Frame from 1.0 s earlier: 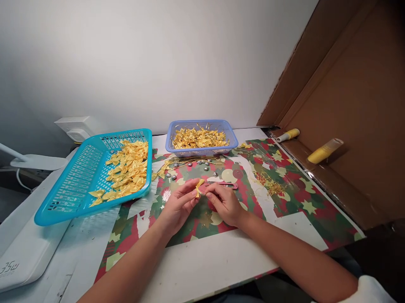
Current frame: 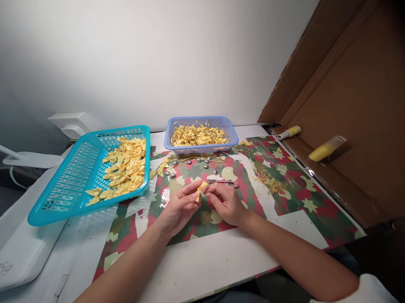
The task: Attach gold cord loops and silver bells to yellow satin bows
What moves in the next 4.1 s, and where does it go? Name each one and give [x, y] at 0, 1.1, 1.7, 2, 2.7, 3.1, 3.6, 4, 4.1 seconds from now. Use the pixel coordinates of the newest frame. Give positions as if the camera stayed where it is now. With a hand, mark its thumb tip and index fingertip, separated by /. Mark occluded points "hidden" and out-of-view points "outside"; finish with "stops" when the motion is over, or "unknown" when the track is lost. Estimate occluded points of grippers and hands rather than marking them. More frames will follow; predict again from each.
right hand: [209, 195]/[207, 200] [208, 195]/[205, 200] [207, 195]/[204, 200] [205, 191]/[203, 200] [204, 192]/[201, 201] [203, 193]/[200, 201] [203, 193]/[199, 200] [207, 189]/[204, 189] [206, 188]/[204, 189]

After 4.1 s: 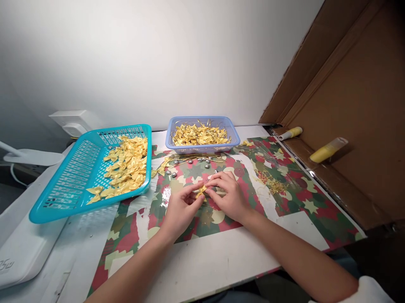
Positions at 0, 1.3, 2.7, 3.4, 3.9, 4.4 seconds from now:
yellow satin bow: [202, 191] [199, 194] [198, 191] [202, 193] [203, 194] [212, 206]
needle with gold cord: hidden hidden [200, 187] [241, 169] [233, 166] [243, 172]
left hand: [207, 195]/[205, 183] [207, 197]/[205, 182] [205, 196]/[207, 182] [200, 200]/[207, 186] [201, 196]/[207, 185] [211, 210]/[219, 203]
right hand: [208, 188]/[205, 189] [205, 192]/[200, 194] [203, 187]/[201, 192] [253, 156]/[252, 160] [242, 159]/[236, 155] [251, 153]/[248, 156]

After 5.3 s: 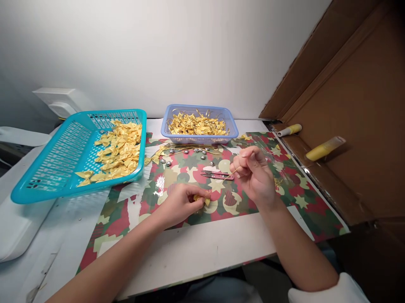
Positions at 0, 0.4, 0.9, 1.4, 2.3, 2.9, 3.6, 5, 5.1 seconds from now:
yellow satin bow: [204, 200] [203, 200] [204, 199] [206, 196] [202, 193] [202, 184] [202, 182] [204, 194] [205, 193]
needle with gold cord: [236, 170] [236, 168] [235, 168] [236, 167] hidden hidden hidden [234, 160] [234, 161]
left hand: [202, 202]/[211, 201] [202, 202]/[212, 202] [207, 200]/[213, 199] [210, 199]/[214, 192] [208, 198]/[215, 186] [205, 187]/[211, 191] [205, 185]/[206, 198] [208, 199]/[211, 204] [208, 199]/[211, 205]
right hand: [249, 154]/[244, 160] [253, 148]/[247, 156] [251, 148]/[246, 154] [244, 150]/[243, 146] [210, 190]/[208, 193] [209, 190]/[208, 191] [206, 188]/[207, 189] [241, 148]/[243, 147] [240, 148]/[242, 147]

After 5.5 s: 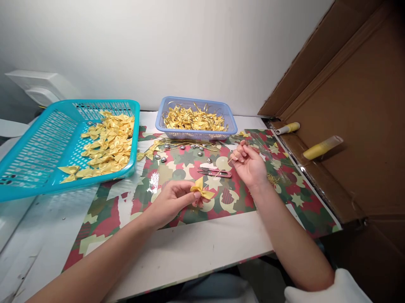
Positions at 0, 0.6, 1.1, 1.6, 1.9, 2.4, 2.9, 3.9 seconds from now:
yellow satin bow: [201, 189] [203, 192] [200, 189] [199, 187] [200, 184] [198, 187] [198, 184] [192, 179]
needle with gold cord: [232, 159] [228, 148] [233, 154] [219, 164] [211, 170] [199, 179] [198, 177] hidden
left hand: [203, 194]/[206, 201] [198, 184]/[206, 186] [202, 192]/[204, 184] [199, 191]/[203, 184] [200, 189]/[203, 181] [200, 188]/[205, 181] [200, 186]/[205, 176] [195, 181]/[199, 171]
right hand: [241, 146]/[244, 144] [237, 144]/[238, 146] [245, 147]/[244, 151] [244, 152]/[244, 156] [243, 147]/[241, 149] [215, 168]/[216, 166] [201, 182]/[202, 186] [201, 184]/[206, 186]

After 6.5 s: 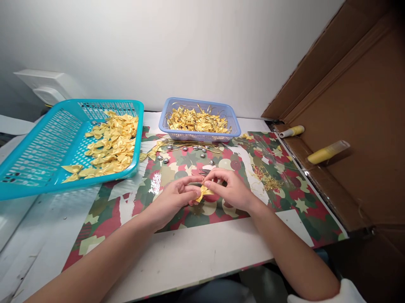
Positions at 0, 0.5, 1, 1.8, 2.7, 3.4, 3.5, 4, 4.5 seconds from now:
yellow satin bow: [203, 193] [204, 195] [204, 194] [203, 198] [209, 218] [210, 224] [210, 224] [208, 202] [202, 191]
needle with gold cord: [203, 181] [203, 181] [204, 180] [198, 186] [228, 173] [232, 165] [236, 161] [240, 165] [226, 173]
left hand: [203, 191]/[206, 178] [203, 193]/[206, 179] [204, 194]/[207, 180] [205, 195]/[189, 193] [212, 216]/[194, 207] [213, 221]/[198, 214] [214, 220]/[199, 215] [209, 206]/[208, 199] [205, 196]/[207, 184]
right hand: [204, 183]/[204, 188] [205, 185]/[204, 191] [205, 180]/[207, 186] [200, 188]/[202, 192] [231, 155]/[234, 159] [239, 149]/[239, 153] [242, 148]/[239, 153] [249, 150]/[248, 153] [233, 168]/[232, 173]

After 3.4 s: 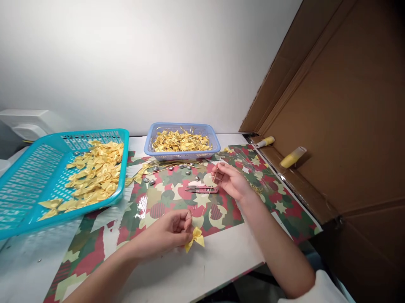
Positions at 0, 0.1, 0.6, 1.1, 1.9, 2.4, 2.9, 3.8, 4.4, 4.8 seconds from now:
yellow satin bow: [196, 238] [196, 237] [194, 217] [188, 207] [179, 193] [179, 193] [179, 193] [179, 193] [184, 197] [184, 197]
needle with gold cord: [214, 179] [216, 175] [217, 178] [206, 188] [187, 192] [183, 197] [183, 196] [182, 199] [191, 195] [194, 192]
small silver bell: [152, 181] [152, 181] [152, 181] [152, 181] [167, 187] [176, 190] [179, 192] [180, 199] [197, 208] [193, 209]
left hand: [199, 235]/[185, 230] [200, 234]/[186, 232] [195, 221]/[194, 215] [191, 212]/[193, 200] [160, 187]/[162, 190] [177, 190]/[174, 186] [179, 192]/[173, 186] [182, 196]/[180, 200] [182, 200]/[176, 200] [182, 196]/[181, 195]
right hand: [217, 165]/[218, 167] [219, 163]/[219, 168] [222, 165]/[223, 167] [210, 182]/[211, 187] [189, 195]/[192, 198] [185, 199]/[188, 204] [186, 199]/[188, 203] [183, 202]/[184, 205] [192, 193]/[189, 197] [198, 191]/[193, 198]

